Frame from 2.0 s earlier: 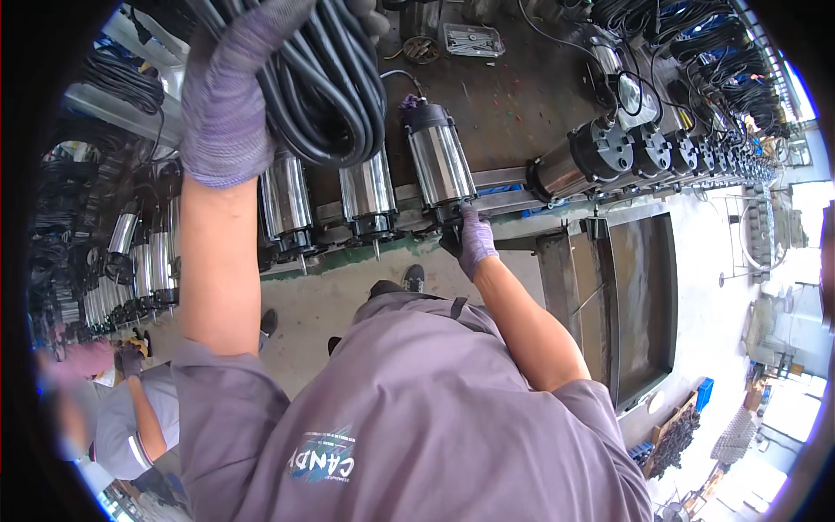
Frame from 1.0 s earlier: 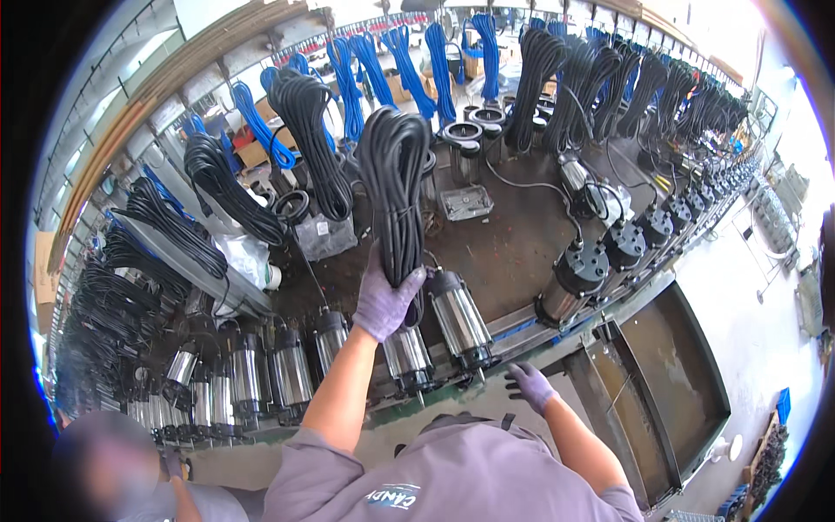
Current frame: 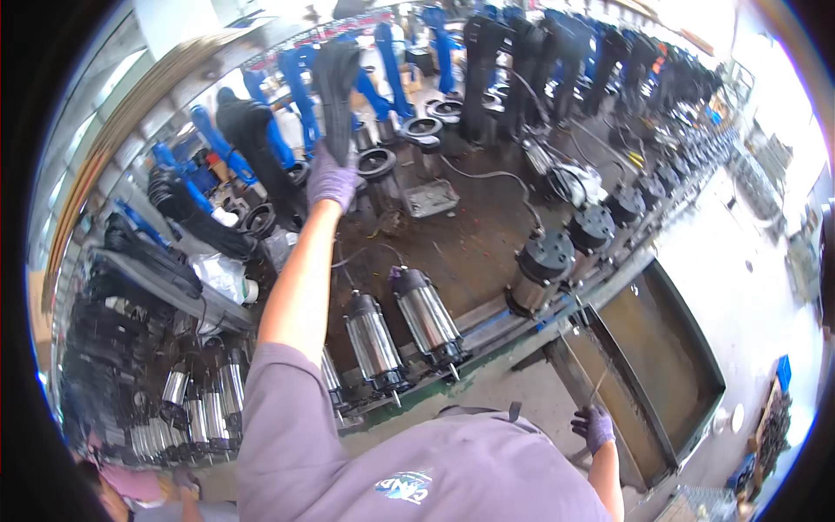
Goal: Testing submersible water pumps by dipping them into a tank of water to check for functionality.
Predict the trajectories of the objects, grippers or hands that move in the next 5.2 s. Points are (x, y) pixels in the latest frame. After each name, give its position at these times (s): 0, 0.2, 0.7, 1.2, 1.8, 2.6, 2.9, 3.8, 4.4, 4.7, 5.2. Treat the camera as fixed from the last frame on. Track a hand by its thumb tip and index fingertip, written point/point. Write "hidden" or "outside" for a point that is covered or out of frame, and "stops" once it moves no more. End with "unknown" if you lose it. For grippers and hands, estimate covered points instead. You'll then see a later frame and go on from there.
steel submersible pump with black cap: (540, 270) (540, 270) (535, 267) (516, 274) (505, 316) (598, 384) (594, 396) (602, 399) (591, 392) (596, 388) (598, 388)
coiled black power cable: (337, 104) (323, 106) (341, 125) (341, 125) (341, 125) (341, 125) (341, 125) (341, 125) (341, 125) hidden hidden
coiled black power cable with plug: (480, 76) (480, 76) (480, 76) (480, 76) (480, 76) (480, 76) (480, 76) (487, 113) (510, 253) stops
left hand: (354, 153)/(317, 140) (342, 158)/(315, 148) (526, 211)/(519, 219) (487, 215)/(502, 239) (487, 264)/(494, 288) (594, 317)/(596, 336) (545, 273)/(537, 265) (504, 142)/(491, 128) (556, 306)/(545, 318) (589, 355)/(573, 349) (595, 355)/(577, 346)
right hand: (589, 406)/(584, 406) (593, 412)/(588, 413) (601, 419)/(595, 422) (583, 359)/(578, 364) (553, 300)/(551, 319) (642, 408)/(636, 422) (644, 414)/(644, 421) (648, 412)/(646, 419) (646, 410)/(639, 421) stops

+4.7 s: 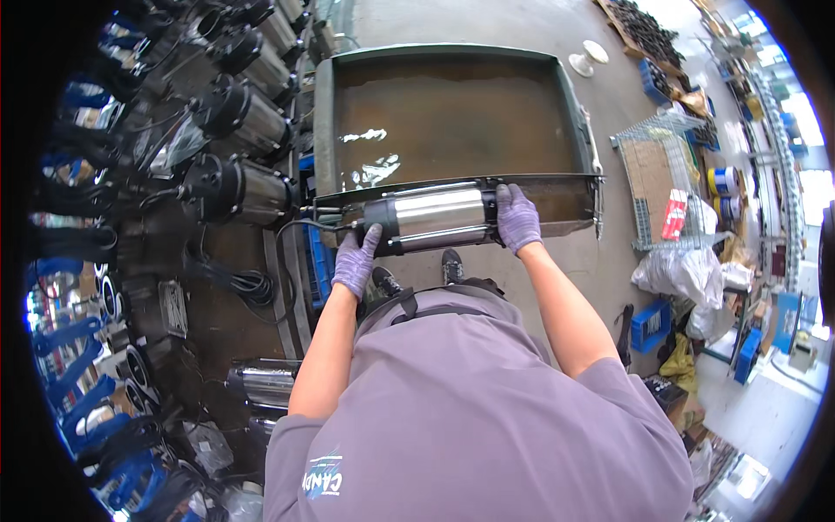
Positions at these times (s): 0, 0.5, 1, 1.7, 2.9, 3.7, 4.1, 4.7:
metal socket wrench: hidden (602, 207) (597, 207) (549, 191) (512, 181) (497, 186) (500, 181) (505, 178)
right hand: (501, 185)/(507, 187) (501, 188)/(506, 197) (586, 223)/(596, 229) (552, 190)/(551, 177) (511, 192)/(517, 191) (504, 192)/(496, 183) (503, 196)/(498, 186) (497, 189)/(494, 181)

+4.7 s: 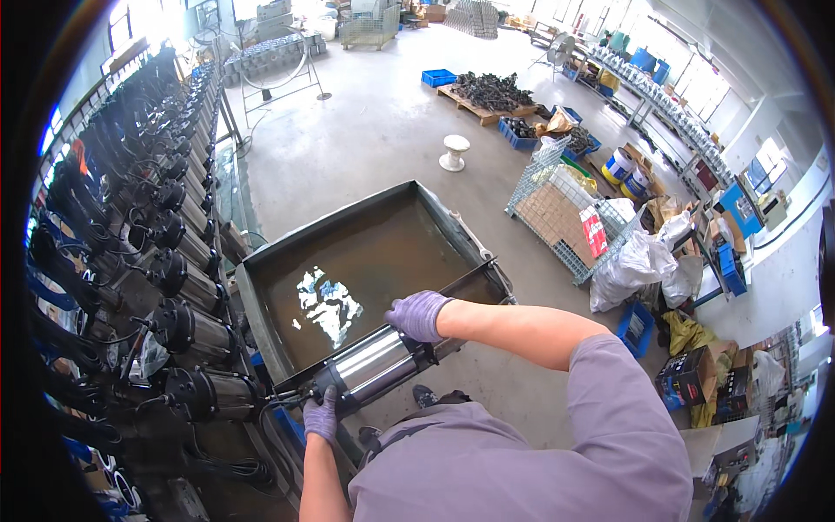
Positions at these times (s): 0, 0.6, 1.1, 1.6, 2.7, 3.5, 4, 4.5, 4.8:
metal socket wrench: (395, 317) (398, 324) (397, 316) (402, 323) (404, 318) (399, 322) (502, 281) hidden hidden
metal air nozzle with hose: hidden hidden hidden hidden hidden hidden (509, 295) (469, 278) (409, 314)
right hand: (403, 324)/(398, 319) (413, 332)/(406, 329) (398, 328)/(404, 320) (396, 334)/(421, 323) (404, 330)/(408, 313) (393, 321)/(407, 322) (502, 293)/(517, 289) (449, 273)/(453, 269) (406, 320)/(407, 311)

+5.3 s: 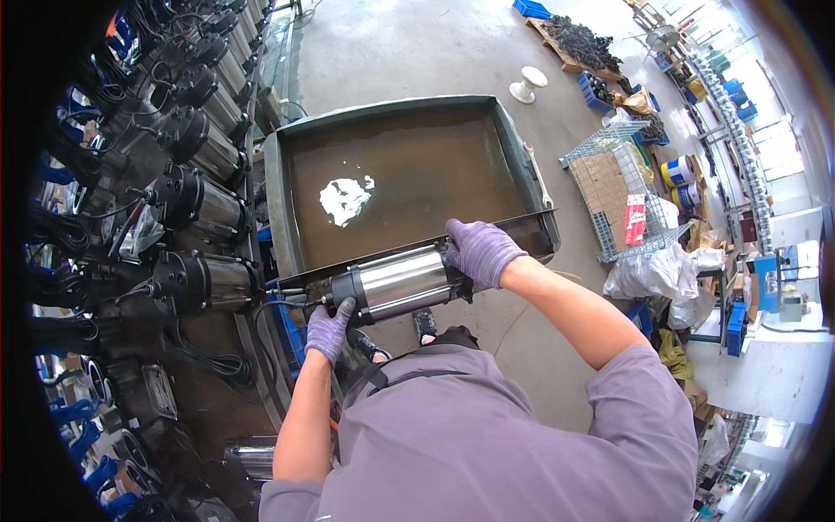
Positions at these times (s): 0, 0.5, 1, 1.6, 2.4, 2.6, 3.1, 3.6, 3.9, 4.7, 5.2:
metal air nozzle with hose: (453, 243) (451, 241) (451, 242) (457, 235) (555, 244) stops
metal T-handle pipe fitting: (292, 292) (292, 292) (292, 292) (292, 292) (292, 292) (292, 292) (292, 292) (292, 292) (292, 292) (291, 294) (308, 284)
left hand: (352, 299)/(338, 304) (352, 296)/(337, 302) (354, 298)/(337, 302) (354, 296)/(340, 300) (343, 294)/(334, 300) (340, 296)/(331, 302) (316, 278)/(327, 287) (327, 308)/(338, 306) (329, 309)/(349, 323) (286, 304)/(272, 294) (289, 280)/(286, 280)
right hand: (453, 246)/(459, 239) (453, 244)/(459, 236) (451, 245)/(459, 235) (453, 240)/(459, 234) (550, 219)/(554, 214) (540, 208)/(551, 205) (445, 242)/(455, 246) (464, 269)/(471, 262) (466, 272)/(476, 266) (463, 234)/(459, 225) (463, 233)/(460, 225)

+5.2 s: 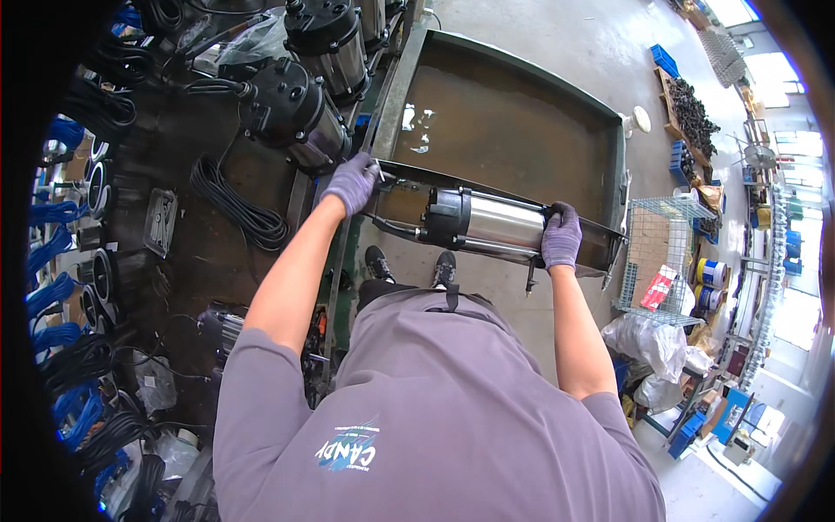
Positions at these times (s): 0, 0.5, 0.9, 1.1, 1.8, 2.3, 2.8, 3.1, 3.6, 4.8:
metal T-handle pipe fitting: (394, 180) (408, 188) stops
left hand: (377, 166)/(371, 166) (393, 180)/(399, 182) (394, 181)/(399, 190) (398, 176)/(401, 185) (407, 197)/(403, 184) (408, 191)/(405, 179) (395, 196)/(394, 177) (404, 178)/(405, 175) (404, 195)/(386, 186) (406, 179)/(401, 187)

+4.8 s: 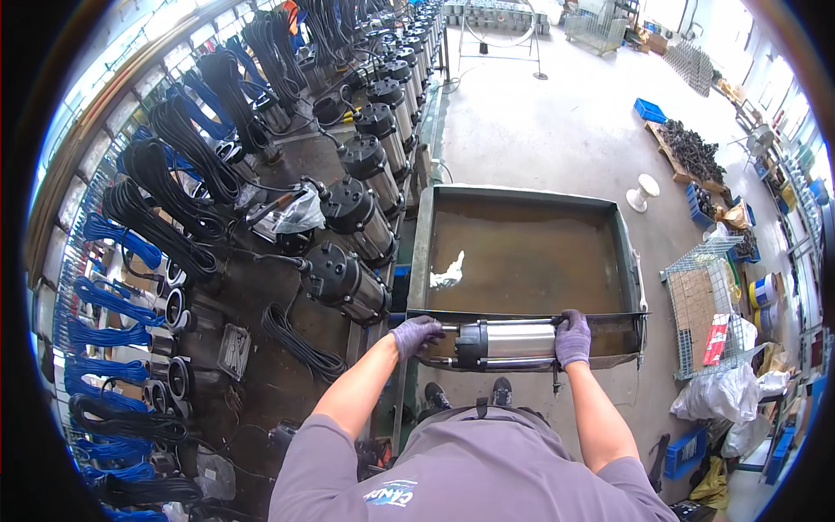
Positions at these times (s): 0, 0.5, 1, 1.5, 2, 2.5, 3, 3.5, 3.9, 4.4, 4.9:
steel submersible pump with black cap: (510, 345) (512, 347) (528, 339) (532, 339) (532, 339) (509, 343) (508, 347) (507, 348) (506, 347) (520, 341) (520, 341)
metal air nozzle with hose: (642, 342) (642, 342) (642, 342) (636, 339) (515, 353) (405, 361) (410, 359) (409, 360) (407, 358) (487, 362) (646, 351)
left hand: (439, 322)/(437, 329) (441, 343)/(430, 333) (421, 335)/(413, 311) (413, 332)/(400, 309) (520, 357)/(511, 325) (389, 316)/(397, 320) (411, 322)/(418, 329) (413, 324)/(418, 330) (410, 321)/(416, 328) (464, 308)/(465, 312) (400, 327)/(400, 323)
right hand: (565, 321)/(565, 314) (565, 324)/(566, 317) (558, 320)/(562, 311) (638, 342)/(637, 345) (508, 384)/(512, 372) (554, 320)/(559, 310) (547, 322)/(552, 318) (546, 322)/(550, 319) (544, 321)/(549, 317) (508, 382)/(507, 359) (632, 365)/(641, 366)

